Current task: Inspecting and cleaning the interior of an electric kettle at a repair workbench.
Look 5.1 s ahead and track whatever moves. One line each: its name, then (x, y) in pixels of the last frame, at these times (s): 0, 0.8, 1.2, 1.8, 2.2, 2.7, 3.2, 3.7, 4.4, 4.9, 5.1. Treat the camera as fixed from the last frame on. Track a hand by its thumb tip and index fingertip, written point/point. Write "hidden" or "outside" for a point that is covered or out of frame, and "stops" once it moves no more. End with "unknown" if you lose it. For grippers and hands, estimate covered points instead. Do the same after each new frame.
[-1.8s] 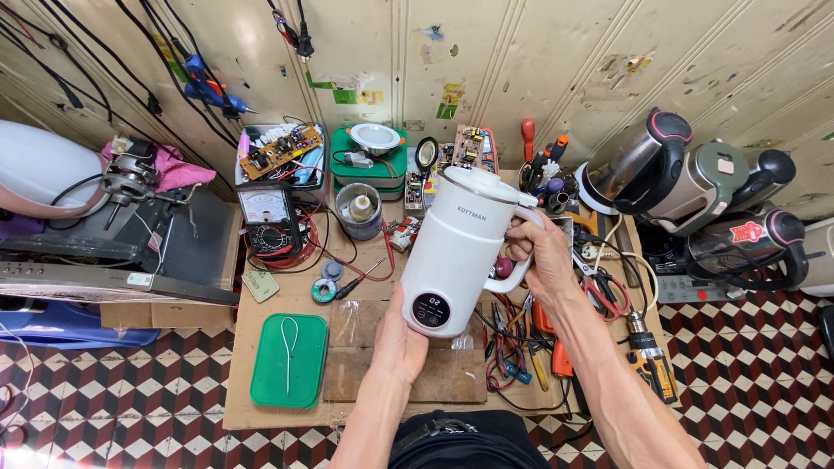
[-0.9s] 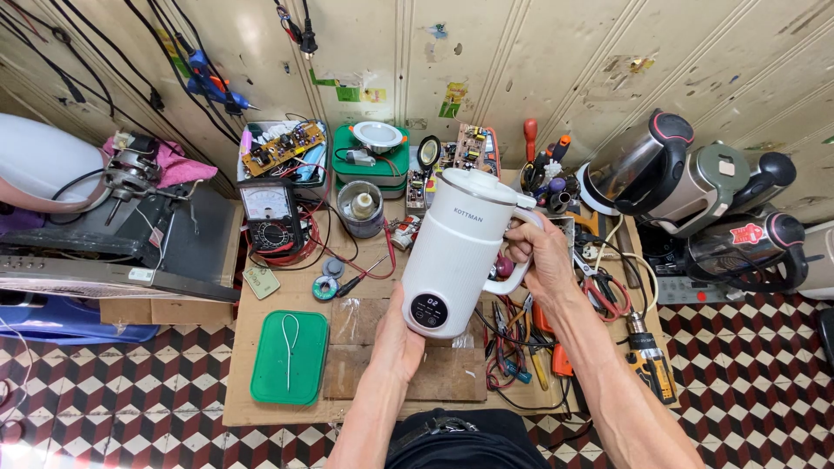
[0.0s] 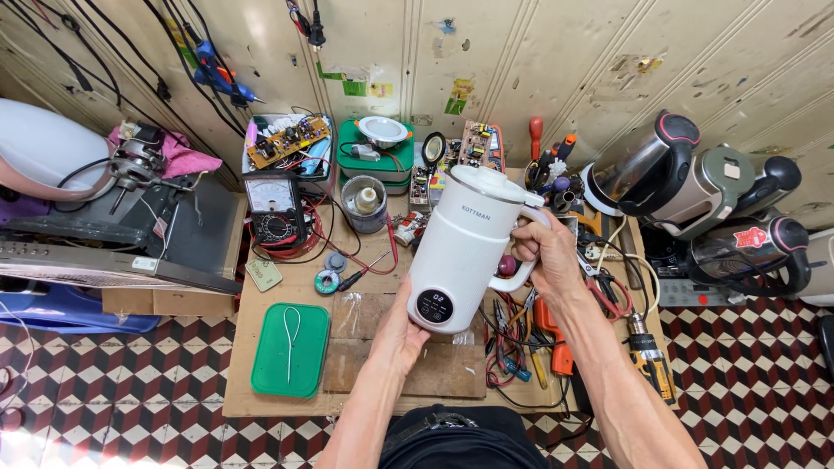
left hand: (404, 278)/(423, 283) (404, 280)/(424, 285) (404, 281)/(424, 285) (404, 282)/(425, 287) (405, 285)/(424, 291) (411, 289)/(426, 297) (410, 290)/(425, 299) (426, 303)/(436, 295) (443, 316)/(433, 295) (451, 325)/(434, 294) (452, 325)/(434, 294)
right hand: (519, 232)/(521, 215) (517, 233)/(518, 216) (517, 234)/(517, 216) (516, 236)/(517, 217) (520, 236)/(520, 219) (527, 236)/(530, 228) (526, 237)/(527, 226) (531, 239)/(537, 234) (533, 240)/(542, 238) stops

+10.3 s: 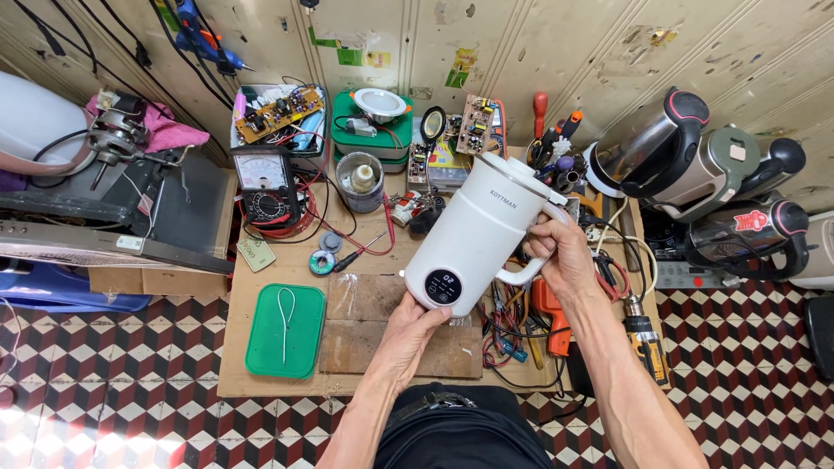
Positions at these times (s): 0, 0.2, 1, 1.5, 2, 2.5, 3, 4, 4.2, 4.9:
white electric kettle: (474, 236) (475, 236) (475, 235) (469, 235) (469, 245) (473, 240) (493, 237) (481, 236) (472, 233) (466, 229)
left hand: (451, 312)/(436, 277) (451, 311)/(436, 277) (451, 312)/(436, 276) (386, 284)/(419, 272) (392, 274)/(419, 264) (390, 272)/(421, 262) (406, 253)/(420, 258) (389, 268)/(418, 258) (388, 275)/(413, 258) (400, 279)/(418, 262)

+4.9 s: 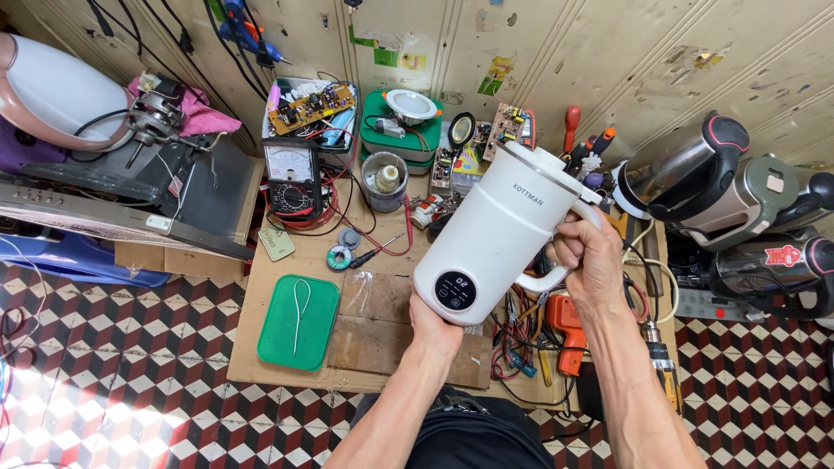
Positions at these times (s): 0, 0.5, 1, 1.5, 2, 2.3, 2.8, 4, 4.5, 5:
right hand: (566, 226)/(574, 224) (561, 225)/(571, 222) (559, 227)/(566, 225) (558, 229)/(564, 227) (556, 231)/(562, 229) (554, 232)/(561, 230) (552, 233)/(558, 232) (553, 238)/(559, 235) stops

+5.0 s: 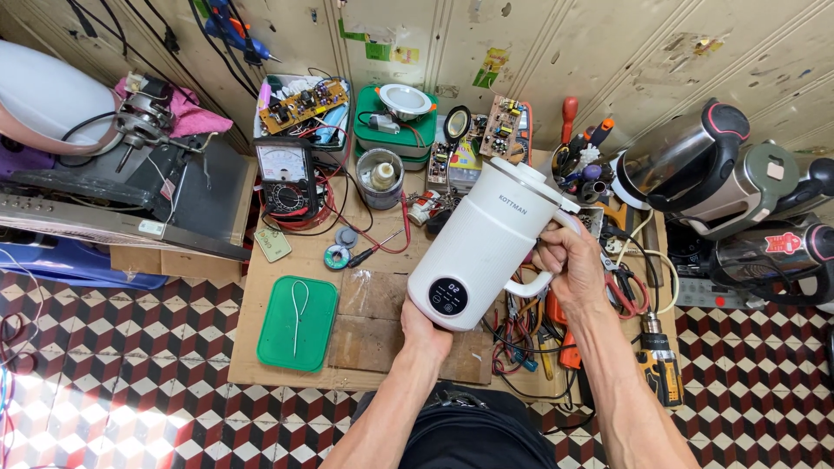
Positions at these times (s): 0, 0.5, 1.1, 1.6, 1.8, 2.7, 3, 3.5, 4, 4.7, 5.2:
white electric kettle: (482, 245) (483, 246) (478, 248) (445, 274) (433, 285) (453, 274) (449, 274) (518, 236) (557, 234) (580, 232) (589, 237)
left hand: (415, 286)/(429, 272) (414, 284)/(430, 272) (416, 287)/(433, 273) (376, 300)/(379, 292) (378, 317)/(377, 302) (415, 343)/(397, 298) (418, 340)/(397, 297) (475, 332)/(412, 231) (537, 333)/(457, 247) (588, 335)/(492, 269) (601, 339)/(504, 273)
right hand: (549, 234)/(555, 230) (550, 235)/(555, 232) (545, 242)/(554, 237) (476, 288)/(477, 273) (464, 301)/(463, 280) (493, 283)/(493, 268) (489, 282)/(488, 264) (595, 243)/(600, 241) (655, 237)/(647, 231) (653, 207)/(656, 228) (653, 213)/(655, 230)

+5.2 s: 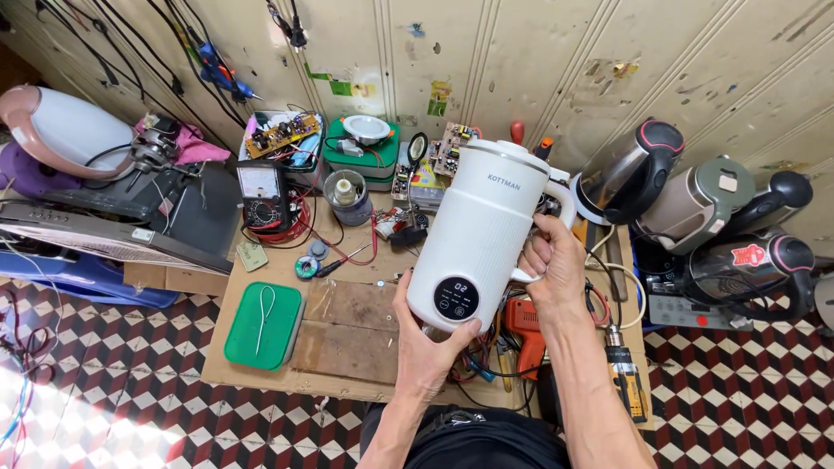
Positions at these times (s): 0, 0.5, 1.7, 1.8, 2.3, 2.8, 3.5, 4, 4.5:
white electric kettle: (478, 237) (475, 241) (465, 247) (464, 247) stops
left hand: (477, 326)/(407, 271) (471, 323)/(407, 274) (436, 314)/(403, 280) (437, 315)/(402, 281) (443, 314)/(399, 282) (444, 315)/(400, 282) (430, 317)/(399, 283) (435, 321)/(399, 283) (439, 318)/(398, 282)
right hand: (541, 217)/(544, 232) (535, 226)/(541, 242) (523, 228)/(529, 241) (522, 229)/(529, 243) (519, 230)/(525, 244) stops

